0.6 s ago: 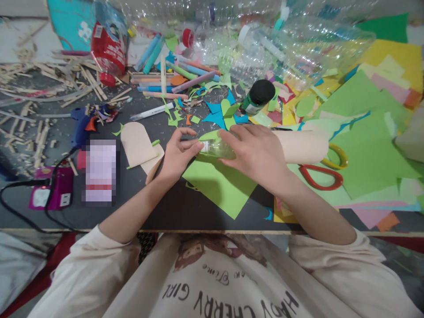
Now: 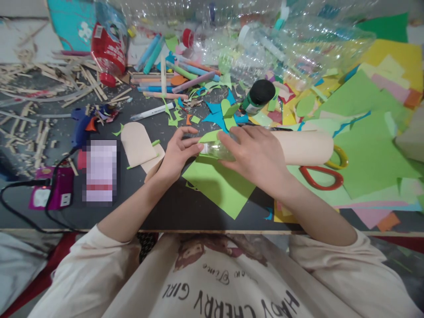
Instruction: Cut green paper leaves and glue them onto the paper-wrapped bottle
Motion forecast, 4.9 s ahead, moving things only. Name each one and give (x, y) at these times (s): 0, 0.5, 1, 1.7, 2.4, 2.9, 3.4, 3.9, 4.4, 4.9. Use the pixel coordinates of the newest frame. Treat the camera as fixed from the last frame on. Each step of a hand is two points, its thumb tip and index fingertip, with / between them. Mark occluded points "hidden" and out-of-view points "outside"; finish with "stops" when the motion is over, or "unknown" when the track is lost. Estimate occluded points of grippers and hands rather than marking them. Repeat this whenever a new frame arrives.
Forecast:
clear bottle wrapped in peach paper: (270, 148) (268, 148) (272, 147) (272, 148) (249, 166) (242, 170) (243, 170) (252, 163) (326, 120) (331, 104)
small green paper piece: (209, 139) (209, 138) (211, 136) (211, 136) (198, 152) (196, 156) (198, 156) (197, 143) (204, 138) (206, 146)
left hand: (207, 146)/(195, 135) (206, 144)/(195, 137) (206, 144)/(201, 140) (206, 144)/(203, 140) (178, 131)/(201, 129) (190, 137)/(199, 133) (199, 147)/(199, 134) (187, 148)/(199, 138) (207, 145)/(196, 133) (209, 153)/(196, 147)
right hand: (224, 155)/(219, 137) (222, 155)/(220, 137) (225, 154)/(224, 134) (223, 155)/(224, 134) (209, 171)/(208, 151) (206, 174)/(204, 156) (206, 174)/(205, 156) (210, 168)/(212, 139) (260, 131)/(265, 103) (272, 116)/(264, 110)

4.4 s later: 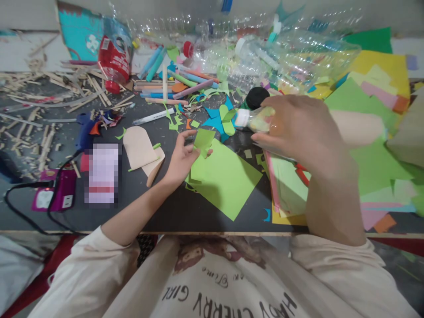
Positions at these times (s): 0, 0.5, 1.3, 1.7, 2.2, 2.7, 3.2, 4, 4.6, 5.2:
clear bottle wrapped in peach paper: (315, 125) (322, 110) stops
small green paper piece: (203, 141) (204, 148) (212, 144) (217, 147) stops
black pen: (263, 133) (263, 133) (286, 106) (249, 145) (250, 159) (246, 164) (244, 164) (243, 162) (244, 162) (251, 157)
left hand: (206, 148)/(195, 137) (208, 155)/(195, 150) (213, 167)/(214, 145) (218, 178)/(220, 150) stops
right hand: (257, 135)/(261, 109) (268, 121)/(260, 115) (289, 84)/(286, 66) (247, 127)/(232, 140) (220, 156)/(223, 162) (222, 160)/(224, 167) (220, 162)/(223, 167) (219, 163)/(222, 170) (220, 160)/(222, 167) (226, 154)/(230, 163)

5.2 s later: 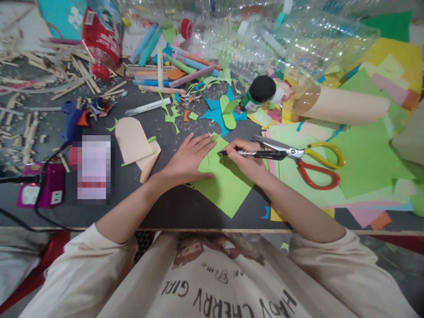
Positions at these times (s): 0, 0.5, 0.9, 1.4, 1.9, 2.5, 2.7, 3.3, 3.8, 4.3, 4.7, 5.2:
black pen: (252, 154) (255, 152) (258, 149) (257, 148) (256, 147) (245, 158) (247, 157) (247, 156) (256, 151) (254, 162) stops
right hand: (225, 150)/(229, 159) (228, 149)/(232, 157) (230, 148)/(234, 157) (231, 148)/(234, 157) (230, 150)/(238, 158) (220, 160)/(224, 167) (221, 160)/(224, 166) (223, 160)/(227, 166) (229, 156)/(235, 164) (229, 161)/(233, 170) stops

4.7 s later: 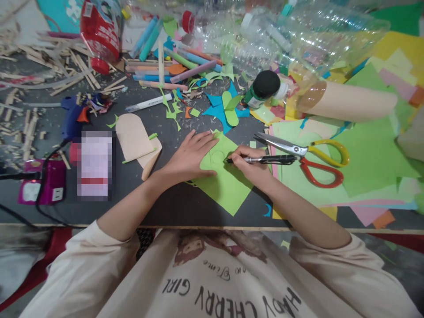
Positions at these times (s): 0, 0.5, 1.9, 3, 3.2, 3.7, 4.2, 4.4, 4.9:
small green paper piece: (220, 139) (220, 139) (215, 132) (219, 128) stops
black pen: (260, 160) (260, 160) (259, 157) (271, 152) (271, 153) (267, 147) (256, 154) stops
left hand: (216, 174)/(218, 141) (215, 174)/(217, 141) (220, 171)/(219, 138) (217, 164)/(222, 139) stops
right hand: (234, 157)/(238, 165) (233, 157)/(237, 166) (227, 150)/(226, 154) (241, 138)/(238, 145) (240, 141)/(238, 148) (233, 139)/(235, 146) (224, 152)/(228, 152) (225, 152)/(227, 155) (224, 150)/(229, 158)

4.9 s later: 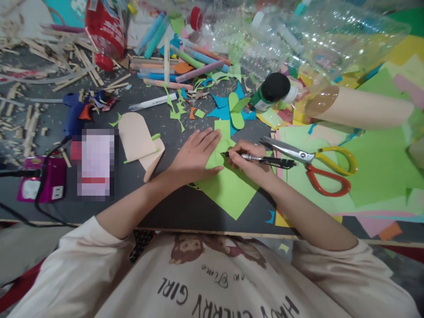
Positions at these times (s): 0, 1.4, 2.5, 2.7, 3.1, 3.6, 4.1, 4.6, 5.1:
black pen: (258, 159) (257, 161) (255, 161) (256, 161) (256, 161) (254, 162) (257, 155) (275, 152) (266, 157)
left hand: (221, 167)/(221, 136) (221, 168)/(222, 136) (217, 155)/(222, 136) unknown
right hand: (228, 153)/(233, 162) (227, 157)/(231, 164) (225, 161)/(228, 167) (227, 162)/(229, 168) (228, 162)/(229, 168) (228, 165)/(230, 170) (229, 166)/(232, 172) (239, 146)/(236, 151) (233, 154)/(233, 155)

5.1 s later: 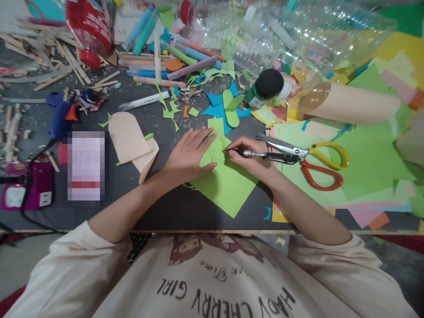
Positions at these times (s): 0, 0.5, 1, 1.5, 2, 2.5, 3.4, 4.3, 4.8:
black pen: (262, 155) (261, 155) (267, 154) (266, 154) (266, 154) (267, 155) (266, 157) (264, 161) (264, 164)
right hand: (229, 153)/(229, 154) (228, 153)/(229, 156) (233, 154)/(234, 158) (232, 154)/(234, 158) (233, 152)/(233, 156) (232, 156)/(235, 160) (233, 155)/(236, 160) (232, 163)/(235, 168) (231, 167)/(234, 171)

